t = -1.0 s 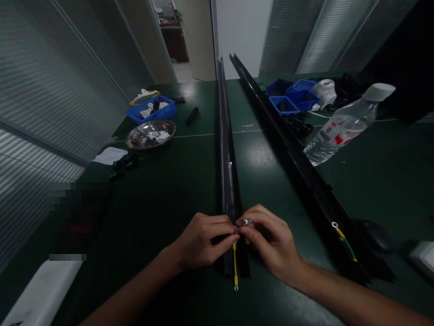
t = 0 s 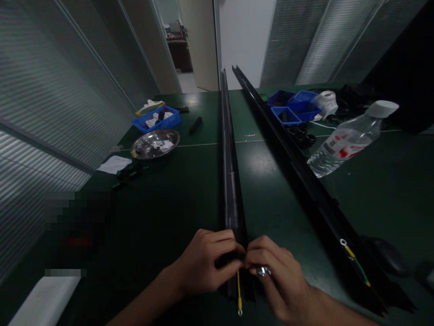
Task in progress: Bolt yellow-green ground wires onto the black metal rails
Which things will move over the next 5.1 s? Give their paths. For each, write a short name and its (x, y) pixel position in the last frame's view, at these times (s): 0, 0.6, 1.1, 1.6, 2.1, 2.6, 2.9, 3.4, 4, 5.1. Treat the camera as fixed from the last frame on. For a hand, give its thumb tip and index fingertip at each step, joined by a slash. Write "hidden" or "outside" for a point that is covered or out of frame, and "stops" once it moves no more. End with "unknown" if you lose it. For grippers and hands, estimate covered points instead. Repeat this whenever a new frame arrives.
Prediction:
small silver wrench: (262, 271) (258, 263) (257, 259) (261, 261) (259, 261) (259, 265) (260, 267) (261, 271) (252, 267) (258, 264)
yellow-green ground wire: (239, 291) (237, 279) (237, 276) (237, 274) (237, 271) (238, 274) (239, 275) (239, 277) hidden hidden
left hand: (240, 262)/(245, 261) (238, 260)/(241, 259) (238, 259)/(238, 258) (241, 262)/(241, 258) (239, 258)/(241, 259) (242, 268)/(241, 260) (239, 259)/(245, 251) (238, 263)/(245, 248) (238, 260)/(238, 260) (239, 264)/(235, 262)
right hand: (257, 270)/(247, 272) (252, 262)/(241, 264) (250, 261)/(238, 265) (249, 262)/(242, 269) (247, 259)/(238, 262) (247, 264)/(244, 273) (247, 264)/(239, 268) (248, 261)/(241, 267) (240, 259)/(237, 266) (242, 260)/(242, 271)

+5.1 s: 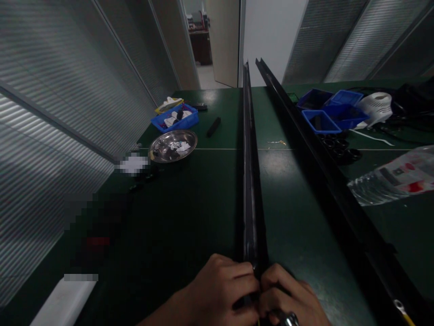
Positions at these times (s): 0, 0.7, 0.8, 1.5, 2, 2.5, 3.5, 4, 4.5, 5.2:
small silver wrench: (288, 319) (288, 323) (291, 325) (290, 302) (292, 301) (291, 318) (289, 324) (287, 321) (298, 310) (290, 323)
left hand: (260, 305)/(255, 301) (262, 304)/(259, 302) (262, 303)/(259, 302) (253, 290)/(268, 288) (254, 290)/(268, 288) (253, 289)/(267, 290) (251, 291)/(268, 290) (251, 291)/(266, 295) stops
right hand: (269, 313)/(264, 318) (272, 315)/(262, 313) (273, 315)/(261, 310) (275, 302)/(260, 298) (276, 303)/(261, 300) (278, 310)/(264, 314) (279, 310)/(262, 315) (276, 310)/(262, 316) (280, 310)/(266, 312) (275, 313)/(263, 319)

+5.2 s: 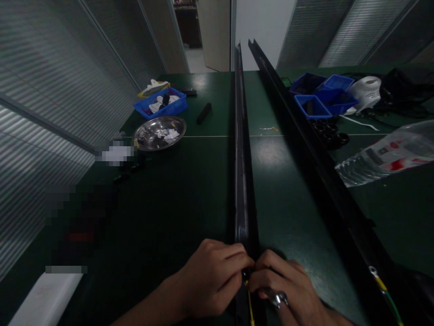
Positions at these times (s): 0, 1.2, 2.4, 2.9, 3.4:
small silver wrench: (277, 296) (270, 295) (278, 260) (275, 268) (274, 279)
yellow-green ground wire: (250, 305) hidden (250, 318) (250, 318) hidden
right hand: (263, 289)/(252, 295) (261, 289)/(248, 288) (267, 271)/(253, 271) (265, 277)/(251, 278) (265, 284)/(250, 283)

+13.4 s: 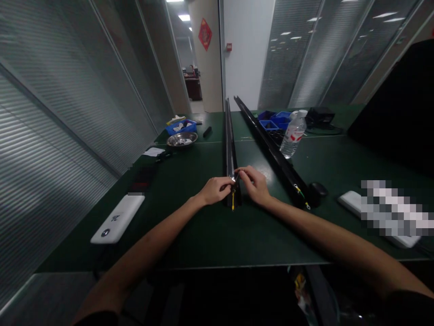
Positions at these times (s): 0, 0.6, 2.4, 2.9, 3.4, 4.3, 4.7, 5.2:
right hand: (241, 173)/(235, 174) (241, 174)/(234, 173) (237, 175)/(234, 175) (235, 176)/(236, 184) (234, 177)/(233, 184) stops

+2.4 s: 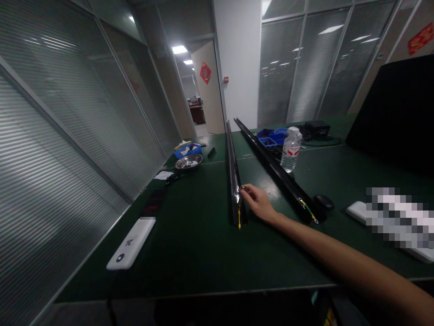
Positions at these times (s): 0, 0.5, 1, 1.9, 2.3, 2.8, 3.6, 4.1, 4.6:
right hand: (242, 192)/(239, 193) (240, 193)/(241, 201) (239, 195)/(239, 201) stops

